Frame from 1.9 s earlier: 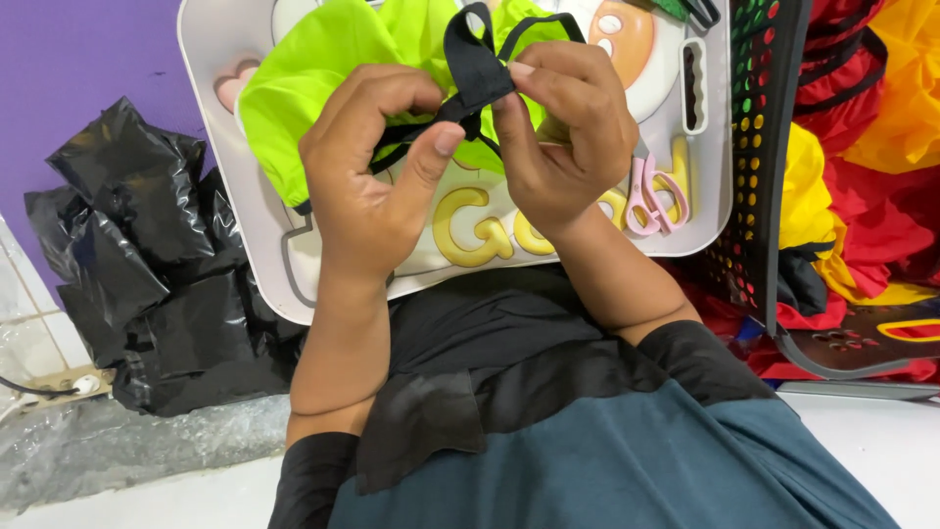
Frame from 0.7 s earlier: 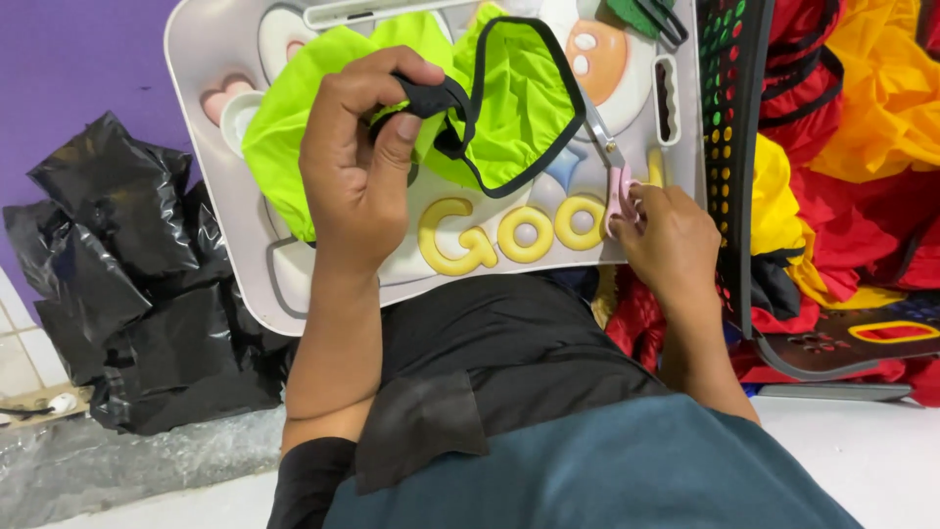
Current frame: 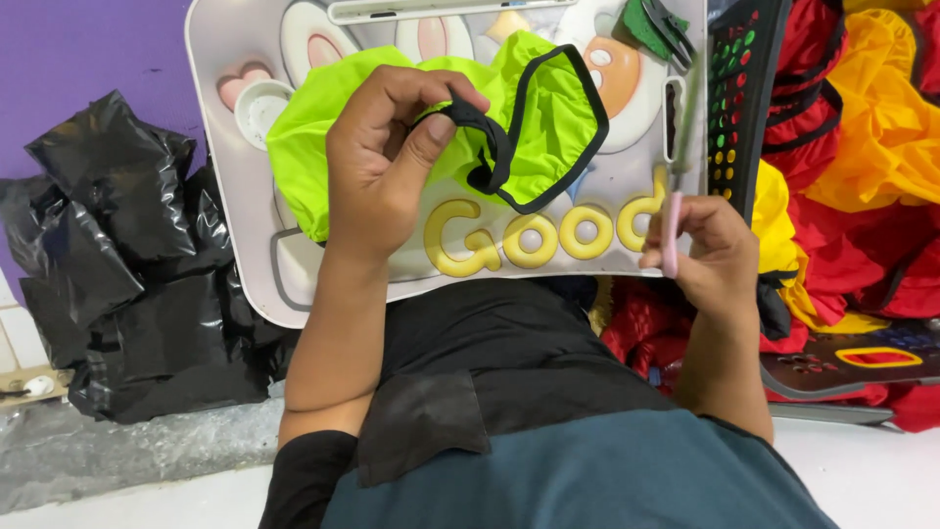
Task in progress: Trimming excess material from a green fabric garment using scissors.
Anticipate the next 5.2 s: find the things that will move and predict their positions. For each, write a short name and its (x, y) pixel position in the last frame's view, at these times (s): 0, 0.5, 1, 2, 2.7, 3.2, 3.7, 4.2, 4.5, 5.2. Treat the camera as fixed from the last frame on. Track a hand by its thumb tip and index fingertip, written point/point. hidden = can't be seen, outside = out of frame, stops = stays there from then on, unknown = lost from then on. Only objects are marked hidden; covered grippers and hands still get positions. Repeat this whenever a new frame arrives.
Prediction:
neon green fabric garment with black trim: (455, 132) (453, 137) (447, 137) (509, 157) (505, 163) (500, 150) (494, 145) (499, 145) (495, 144) (481, 120)
pink-handled scissors: (676, 179) (598, 182) (591, 187) (590, 198) (610, 189) (585, 196) (615, 186) (610, 183) (599, 190) (656, 137)
left hand: (457, 126)/(446, 108) (500, 145)/(498, 126) (494, 147)/(490, 128) (504, 150)/(497, 126) (498, 150)/(496, 126) (503, 160)/(513, 139) (500, 159)/(509, 142) (500, 156)/(510, 134) (507, 166)/(493, 140) (367, 144)/(342, 111)
right hand: (641, 254)/(670, 222) (610, 265)/(638, 210) (619, 255)/(637, 208) (600, 264)/(630, 221) (604, 264)/(641, 219) (614, 257)/(633, 220) (614, 260)/(645, 218) (616, 250)/(645, 221) (612, 258)/(641, 223) (631, 210)/(650, 188)

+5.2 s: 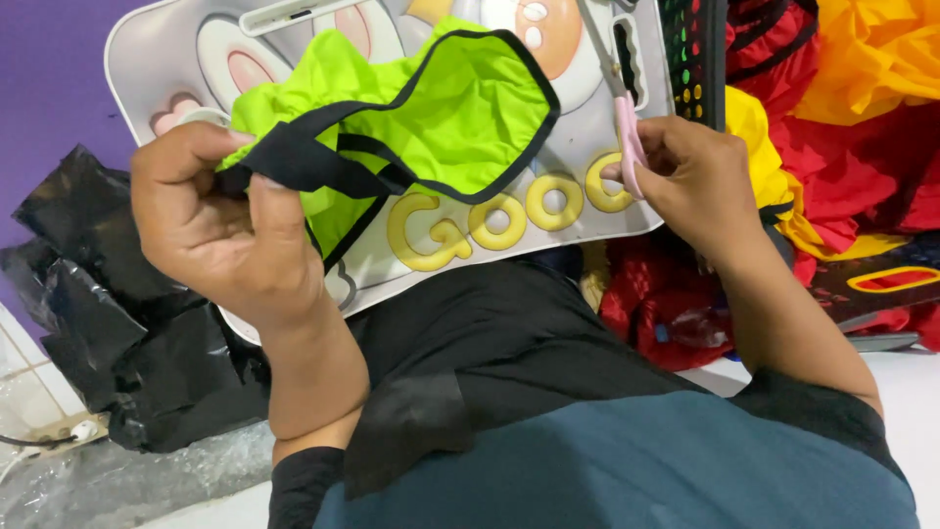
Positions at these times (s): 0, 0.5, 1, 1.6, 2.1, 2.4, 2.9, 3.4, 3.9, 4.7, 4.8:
neon green fabric garment with black trim: (389, 125) (414, 141) (402, 141) (395, 131) (422, 150) (423, 146) (424, 130) (427, 130) (428, 131) (424, 113) (424, 114)
pink-handled scissors: (617, 88) (594, 123) (568, 115) (546, 91) stops
left hand: (270, 178)/(234, 151) (375, 175)/(367, 196) (422, 145)/(419, 182) (476, 204)/(464, 157) (411, 191)/(408, 189) (434, 192)/(440, 182) (463, 179)/(469, 171) (467, 186)/(467, 175) (460, 186)/(460, 182) (470, 159)/(478, 131) (474, 157)/(481, 140)
right hand: (608, 171)/(625, 143) (609, 184)/(627, 178) (576, 180)/(578, 161) (502, 160)/(488, 133) (505, 165)/(506, 148) (509, 166)/(511, 149) (500, 169)/(502, 163) (502, 175)/(516, 186) (496, 174)/(503, 182) (489, 171)/(530, 193) (488, 171)/(524, 185)

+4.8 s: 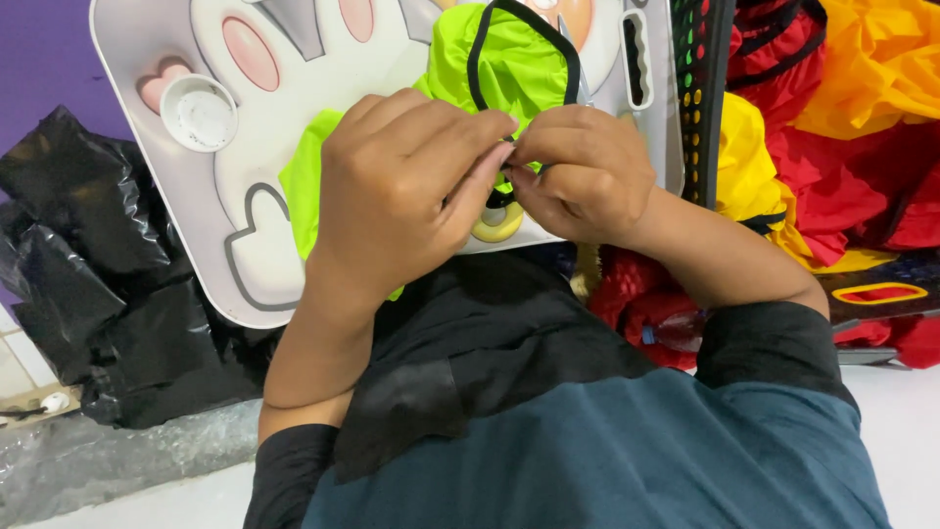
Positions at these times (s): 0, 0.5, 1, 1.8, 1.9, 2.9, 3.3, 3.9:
neon green fabric garment with black trim: (448, 91) (456, 95) (443, 119) (453, 80) (453, 78) (444, 142) (419, 156) (413, 157)
left hand: (499, 142)/(508, 124) (474, 146)/(481, 135) (492, 179)/(482, 135) (503, 143)/(506, 133) (505, 141)/(505, 132) (344, 122)/(346, 100) (254, 141)/(267, 138) (286, 132)/(296, 140)
right hand: (507, 158)/(545, 177) (506, 156)/(544, 172) (516, 151)/(551, 171) (505, 151)/(535, 169) (505, 150)/(535, 169) (538, 123)/(528, 112) (536, 123)/(522, 122) (539, 106)/(515, 120)

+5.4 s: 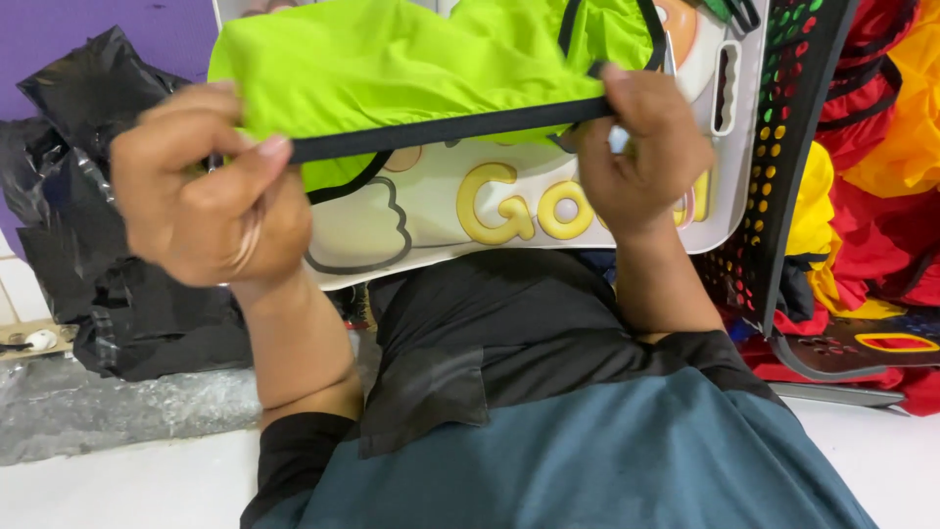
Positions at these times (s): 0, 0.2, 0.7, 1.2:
neon green fabric garment with black trim: (426, 81) (447, 96) (458, 120) (494, 95)
left hand: (292, 106)/(278, 148) (345, 124)/(338, 103) (392, 143)/(389, 135) (380, 126)/(375, 142)
right hand: (611, 107)/(613, 77) (571, 116)/(558, 93) (556, 105)/(555, 79) (596, 97)/(604, 111)

